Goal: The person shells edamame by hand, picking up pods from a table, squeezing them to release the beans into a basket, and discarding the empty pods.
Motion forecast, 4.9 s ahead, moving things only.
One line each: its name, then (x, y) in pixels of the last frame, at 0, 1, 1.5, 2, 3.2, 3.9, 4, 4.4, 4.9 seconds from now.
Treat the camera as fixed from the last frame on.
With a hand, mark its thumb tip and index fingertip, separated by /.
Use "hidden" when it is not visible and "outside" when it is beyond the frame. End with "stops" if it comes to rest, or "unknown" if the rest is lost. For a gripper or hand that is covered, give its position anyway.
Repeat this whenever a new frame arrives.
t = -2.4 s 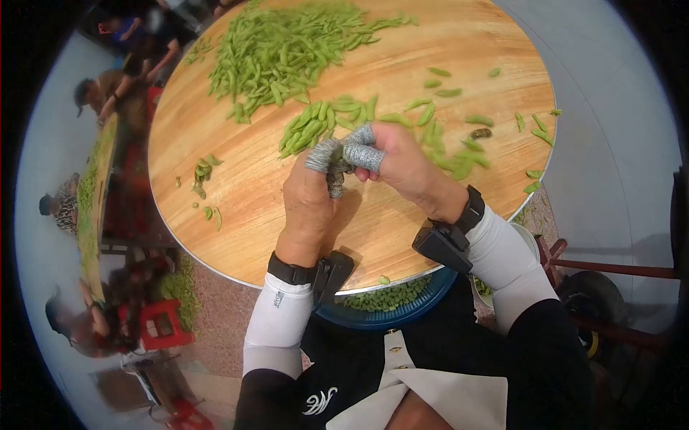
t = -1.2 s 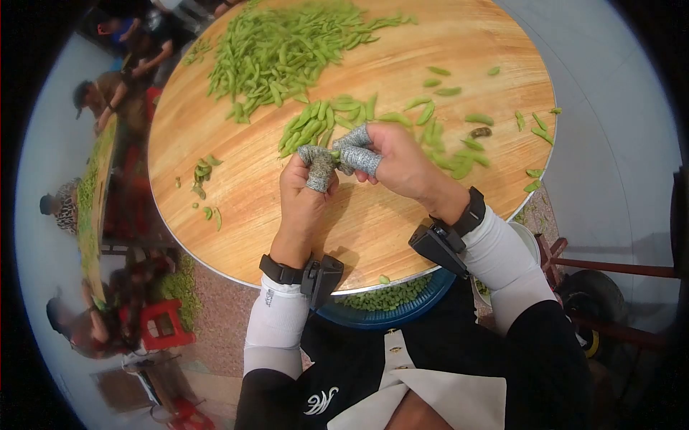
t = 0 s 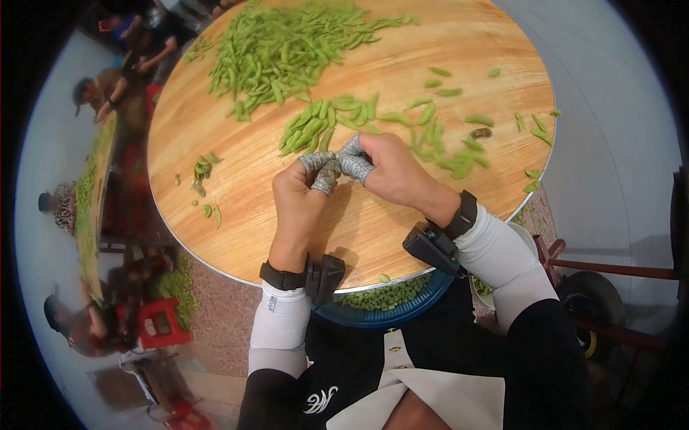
left hand: (331, 170)/(329, 159) (307, 211)/(304, 194) (323, 163)/(322, 151) (332, 164)/(328, 151) (331, 166)/(324, 152) (327, 162)/(318, 147) (328, 162)/(320, 149) (335, 164)/(329, 154) (313, 149)/(331, 161)
right hand: (349, 162)/(351, 161) (389, 155)/(386, 150) (347, 158)/(340, 158) (346, 152)/(344, 157) (345, 155)/(343, 159) (346, 146)/(342, 154) (347, 148)/(342, 155) (347, 150)/(344, 156) (341, 157)/(336, 158)

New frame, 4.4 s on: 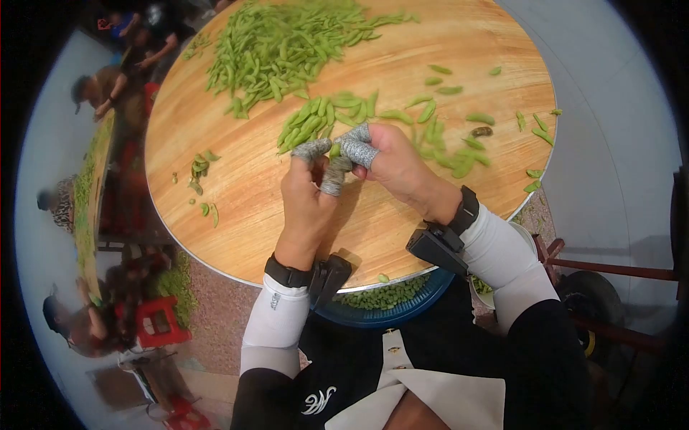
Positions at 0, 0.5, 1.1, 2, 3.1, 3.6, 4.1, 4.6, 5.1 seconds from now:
green edamame pod: (335, 150) (329, 152) (326, 156) (335, 156) (330, 152) (332, 157) (334, 161) (327, 159) (330, 173)
left hand: (333, 162)/(327, 152) (311, 147)/(329, 159) (319, 156)/(326, 153) (334, 170)/(334, 167) (328, 161)/(325, 152) (324, 159)/(324, 155) (315, 161)/(321, 152) (315, 156)/(318, 147) (316, 157)/(322, 153)
right hand: (346, 148)/(343, 154) (340, 155)/(335, 156) (343, 160)/(338, 162) (351, 159)/(354, 155) (343, 152)/(339, 153) (352, 160)/(349, 158) (352, 153)/(350, 156) (343, 167)/(340, 159) (350, 168)/(347, 162)

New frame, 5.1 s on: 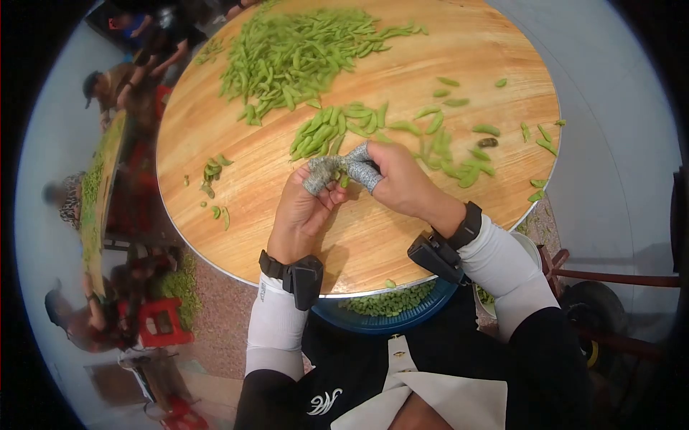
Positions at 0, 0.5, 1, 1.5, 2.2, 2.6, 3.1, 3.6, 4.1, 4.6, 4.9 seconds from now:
green edamame pod: (343, 180) (358, 177) stops
dark green edamame pod: (337, 143) (337, 143) (344, 146) (350, 149) (353, 154) (355, 147) (350, 151) (349, 161) (352, 166) (349, 160) (292, 171)
left hand: (328, 164)/(334, 161) (377, 237)/(382, 223) (338, 158)/(323, 154) (346, 164)/(349, 159) (349, 172)/(349, 169) (350, 172)/(343, 161) (339, 150)/(347, 162) (338, 153)/(343, 157) (339, 161)/(348, 169) (348, 163)/(351, 168) (283, 173)/(284, 177)
right hand: (362, 176)/(358, 170) (407, 140)/(409, 136) (392, 157)/(391, 152) (369, 151)/(366, 157) (361, 155)/(362, 161) (363, 152)/(364, 158) (358, 153)/(355, 155) (360, 156)/(359, 161) stops

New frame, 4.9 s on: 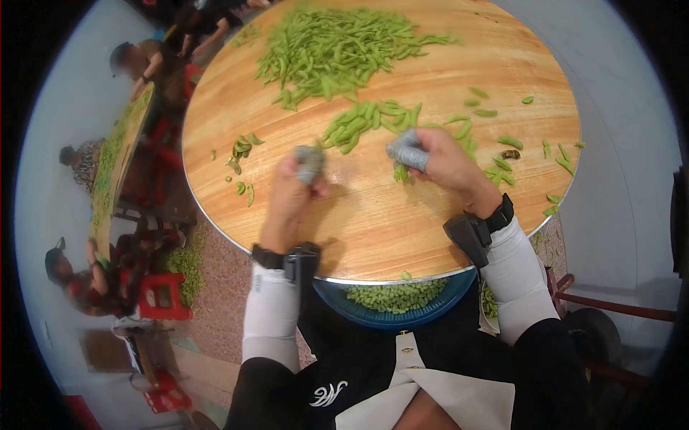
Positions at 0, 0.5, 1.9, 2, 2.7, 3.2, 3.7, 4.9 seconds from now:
dark green edamame pod: (327, 156) (248, 166) stops
left hand: (320, 154)/(319, 158) (335, 146)/(333, 137) (374, 158)/(369, 145) (374, 158)/(368, 146) (384, 158)/(375, 147) (369, 151)/(376, 154) (386, 165)/(385, 157) (375, 168)/(370, 160)
right hand: (395, 151)/(396, 157) (406, 170)/(405, 166) (395, 143)/(394, 152) (394, 143)/(394, 153) (394, 146)/(393, 153) (392, 148)/(389, 153) (401, 141)/(401, 147) (391, 150)/(390, 155)

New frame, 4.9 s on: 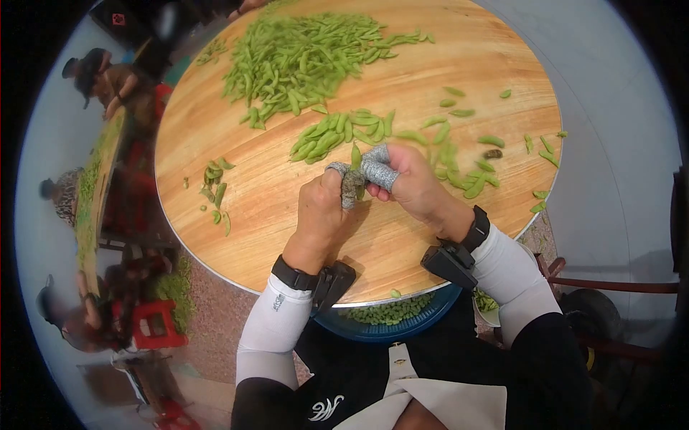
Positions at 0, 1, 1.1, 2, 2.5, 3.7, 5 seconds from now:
green edamame pod: (356, 158) (355, 155) (355, 155) (355, 158) (356, 156) (400, 173) hidden
left hand: (351, 188)/(345, 180) (350, 182)/(351, 173) (351, 182)/(353, 175) (341, 162)/(349, 170) (356, 172)/(357, 172) (341, 220)/(348, 206) (397, 157)/(388, 147)
right hand: (366, 169)/(365, 174) (368, 164)/(363, 169) (367, 166)/(364, 170) (366, 168)/(365, 170) (369, 168)/(368, 168) (416, 160)/(409, 157) (442, 106)/(441, 103)

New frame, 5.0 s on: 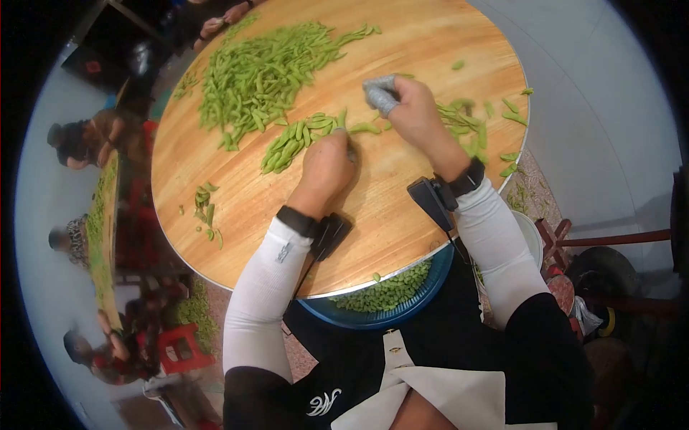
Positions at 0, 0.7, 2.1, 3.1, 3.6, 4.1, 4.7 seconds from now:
left hand: (350, 151)/(340, 143) (346, 118)/(340, 116) (305, 166)/(296, 148) (303, 161)/(313, 168) (326, 167)/(319, 165) (298, 159)/(312, 167) (300, 158)/(319, 169)
right hand: (370, 95)/(371, 92) (391, 78)/(387, 72) (318, 155)/(319, 163) (319, 153)/(319, 159) (326, 150)/(324, 155) (321, 154)/(321, 158) (320, 156)/(318, 161)

